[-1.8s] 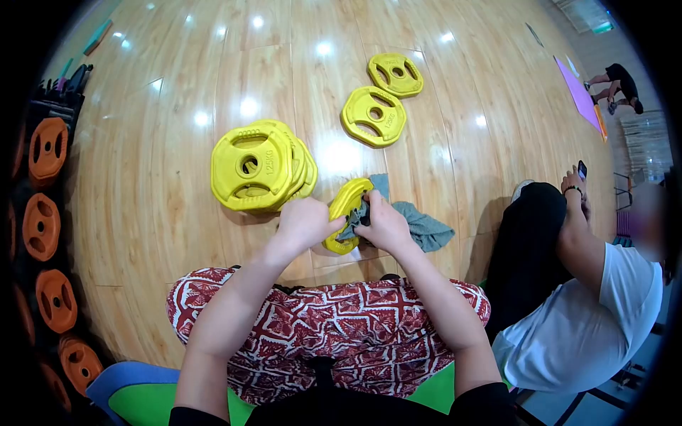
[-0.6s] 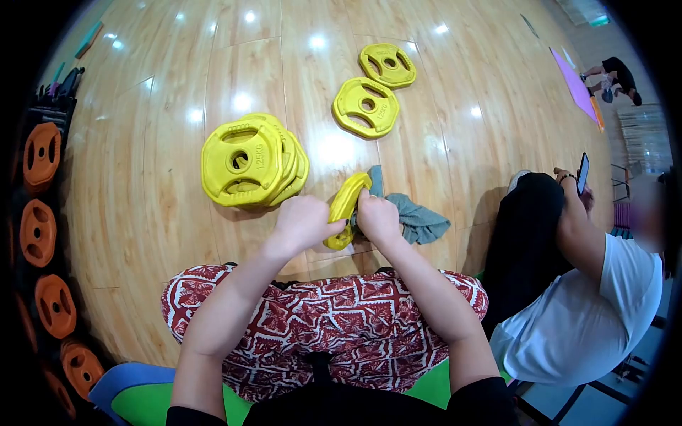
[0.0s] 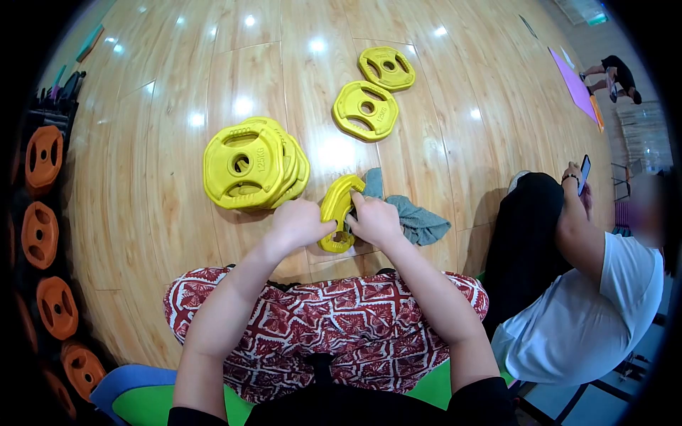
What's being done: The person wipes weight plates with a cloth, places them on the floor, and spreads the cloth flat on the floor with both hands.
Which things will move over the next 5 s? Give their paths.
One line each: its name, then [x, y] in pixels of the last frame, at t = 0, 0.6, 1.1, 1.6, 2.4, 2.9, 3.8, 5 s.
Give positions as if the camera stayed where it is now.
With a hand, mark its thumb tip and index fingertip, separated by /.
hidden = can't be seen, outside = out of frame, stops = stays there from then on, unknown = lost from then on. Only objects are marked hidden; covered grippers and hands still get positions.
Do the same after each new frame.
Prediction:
yellow weight plate: [340, 213] [344, 219] [351, 225] [349, 225] [344, 204] [328, 197] [338, 205] [346, 203]
gray-green cloth: [409, 217] [409, 216] [412, 216] [410, 216] [419, 192] [405, 208] [402, 203] [407, 211]
left hand: [331, 226]/[309, 227] [322, 216]/[329, 199] [340, 225]/[360, 209] [338, 223]/[350, 211] [340, 213]/[317, 211] [324, 192]/[303, 204] [333, 216]/[308, 218] [341, 219]/[319, 212]
right hand: [355, 213]/[358, 195] [358, 207]/[360, 205] [362, 216]/[359, 207] [358, 211]/[360, 208] [444, 156]/[442, 161] [355, 203]/[357, 196] [364, 186]/[364, 172] [368, 191]/[370, 175]

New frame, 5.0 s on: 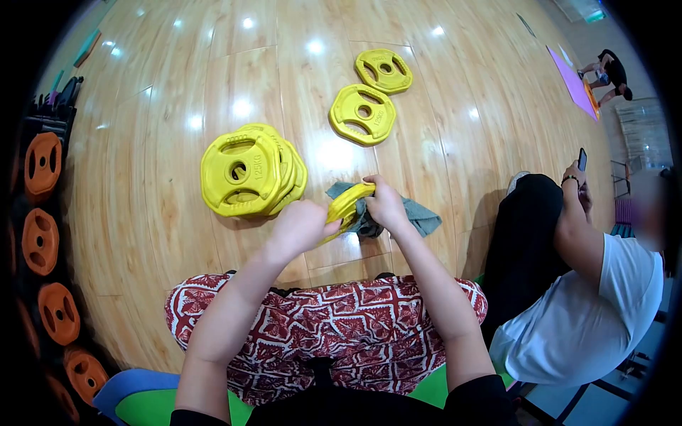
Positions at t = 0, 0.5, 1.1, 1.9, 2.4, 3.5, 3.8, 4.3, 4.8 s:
yellow weight plate: [344, 209] [340, 210] [336, 208] [337, 209] [334, 206] [355, 212] [341, 218] [348, 224] [341, 216]
gray-green cloth: [405, 215] [399, 215] [380, 216] [379, 217] [369, 217] [383, 200] [391, 209] [399, 217] [396, 216]
left hand: [339, 225]/[317, 219] [335, 221]/[313, 218] [333, 216]/[312, 215] [334, 220]/[312, 216] [326, 213]/[306, 212] [348, 233]/[329, 223] [344, 236]/[327, 221] [347, 236]/[336, 226] [344, 229]/[327, 224]
right hand: [366, 196]/[368, 180] [350, 192]/[373, 190] [358, 196]/[365, 193] [359, 191]/[366, 194] [362, 195]/[358, 196] [400, 176]/[383, 174] [365, 210]/[361, 193] [361, 234]/[366, 202] [354, 227]/[354, 201]

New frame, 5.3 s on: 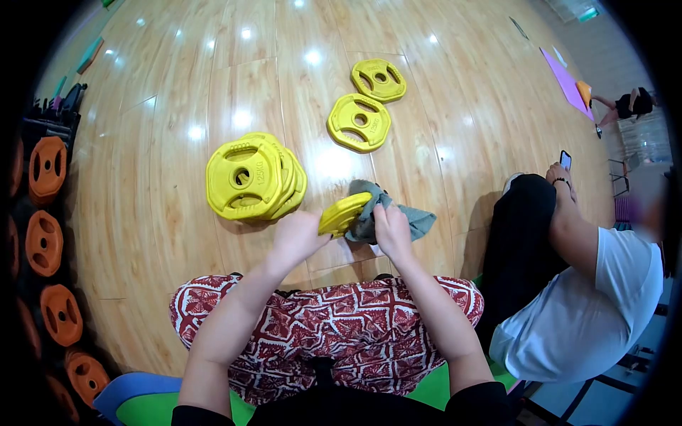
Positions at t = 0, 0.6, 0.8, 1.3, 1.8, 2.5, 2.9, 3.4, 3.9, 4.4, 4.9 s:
yellow weight plate: [340, 215] [338, 222] [333, 225] [347, 224] [343, 233] [340, 233] [328, 219] [325, 221] [338, 218] [328, 123] [320, 97]
gray-green cloth: [383, 210] [389, 197] [390, 196] [404, 194] [394, 214] [393, 204] [379, 210] [379, 215] [393, 213] [403, 204] [380, 191]
left hand: [331, 235]/[317, 225] [336, 233]/[329, 226] [338, 240]/[344, 234] [322, 224]/[326, 182] [322, 221]/[332, 212] [324, 219]/[320, 217] [309, 211]/[311, 211] [308, 213]/[308, 209] [324, 212]/[323, 213] [314, 125]/[312, 126] [308, 104]/[307, 106]
right hand: [378, 206]/[375, 203] [420, 183]/[402, 178] [428, 182]/[409, 176] [442, 181]/[425, 172] [348, 210]/[350, 186] [406, 181]/[399, 190] [346, 223]/[348, 208] [343, 245]/[346, 223] [369, 202]/[366, 213] [428, 192]/[415, 191] [392, 185]/[382, 195]

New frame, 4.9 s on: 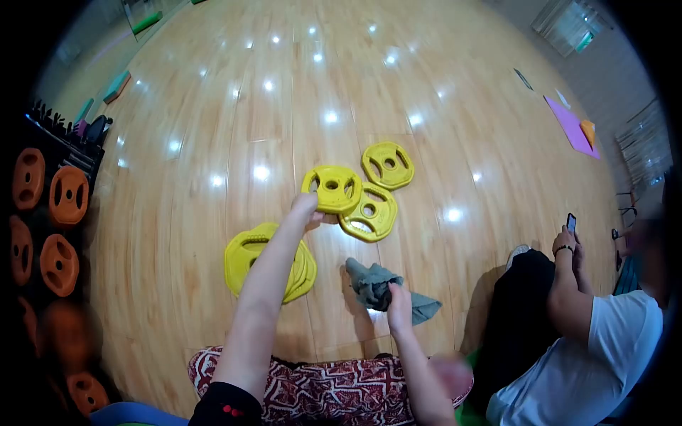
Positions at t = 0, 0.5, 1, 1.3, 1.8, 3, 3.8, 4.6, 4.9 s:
yellow weight plate: [257, 263] [257, 263] [260, 262] [259, 273] [313, 283] [353, 301] [350, 299] [353, 294] [339, 294]
gray-green cloth: [382, 288] [377, 291] [372, 317] [379, 317] [402, 295] [374, 304] [378, 305] [373, 304] [390, 306]
left hand: [320, 193]/[320, 193] [298, 206]/[291, 204] [252, 263]/[246, 275] [248, 277]/[242, 288] [306, 292]/[291, 278] [347, 313]/[352, 292] [342, 311]/[345, 292] [339, 312]/[342, 294] [332, 310]/[335, 299]
right hand: [391, 283]/[383, 290] [377, 285]/[367, 292] [368, 308]/[363, 311] [390, 307]/[379, 309] [425, 288]/[411, 280] [381, 288]/[375, 276] [381, 285]/[378, 270] [385, 281]/[383, 268] [368, 294]/[369, 272]

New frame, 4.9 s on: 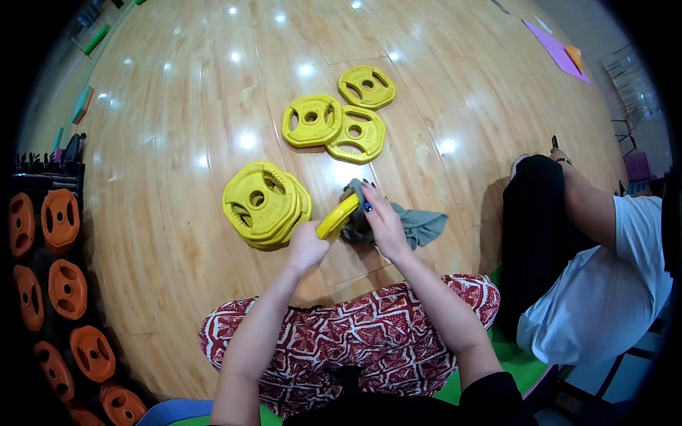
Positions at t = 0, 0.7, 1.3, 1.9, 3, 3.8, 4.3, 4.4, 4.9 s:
yellow weight plate: [337, 216] [339, 224] [336, 226] [326, 233] [332, 222] [342, 220] [339, 227] [343, 225] [331, 230]
right hand: [367, 211]/[364, 187] [360, 222]/[356, 199] [361, 219]/[359, 193] [342, 256]/[331, 226] [349, 240]/[345, 207] [364, 222]/[366, 183] [363, 238]/[355, 208] [358, 229]/[355, 198] [346, 249]/[335, 218]

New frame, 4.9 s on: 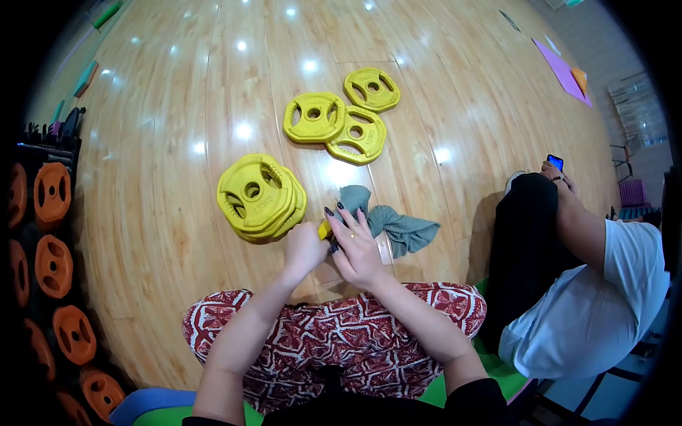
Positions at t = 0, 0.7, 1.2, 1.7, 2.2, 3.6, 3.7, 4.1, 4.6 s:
yellow weight plate: [325, 229] [336, 220] [333, 225] [337, 220] [334, 219] [343, 235] stops
gray-green cloth: [388, 224] [392, 227] [394, 227] [399, 230] [397, 229] [405, 231] [402, 229] [399, 230] [397, 230]
left hand: [327, 234]/[326, 229] [329, 236]/[330, 228] [327, 239]/[330, 229] [328, 235]/[328, 230] [325, 236]/[328, 228] [329, 266]/[328, 243] [328, 269]/[326, 243] stops
right hand: [339, 249]/[332, 217] [365, 219]/[362, 188] [359, 224]/[357, 191] [358, 220]/[356, 196] [356, 223]/[355, 194] [380, 206]/[366, 197] [373, 214]/[361, 202] [363, 214]/[354, 202] [362, 216]/[355, 201]

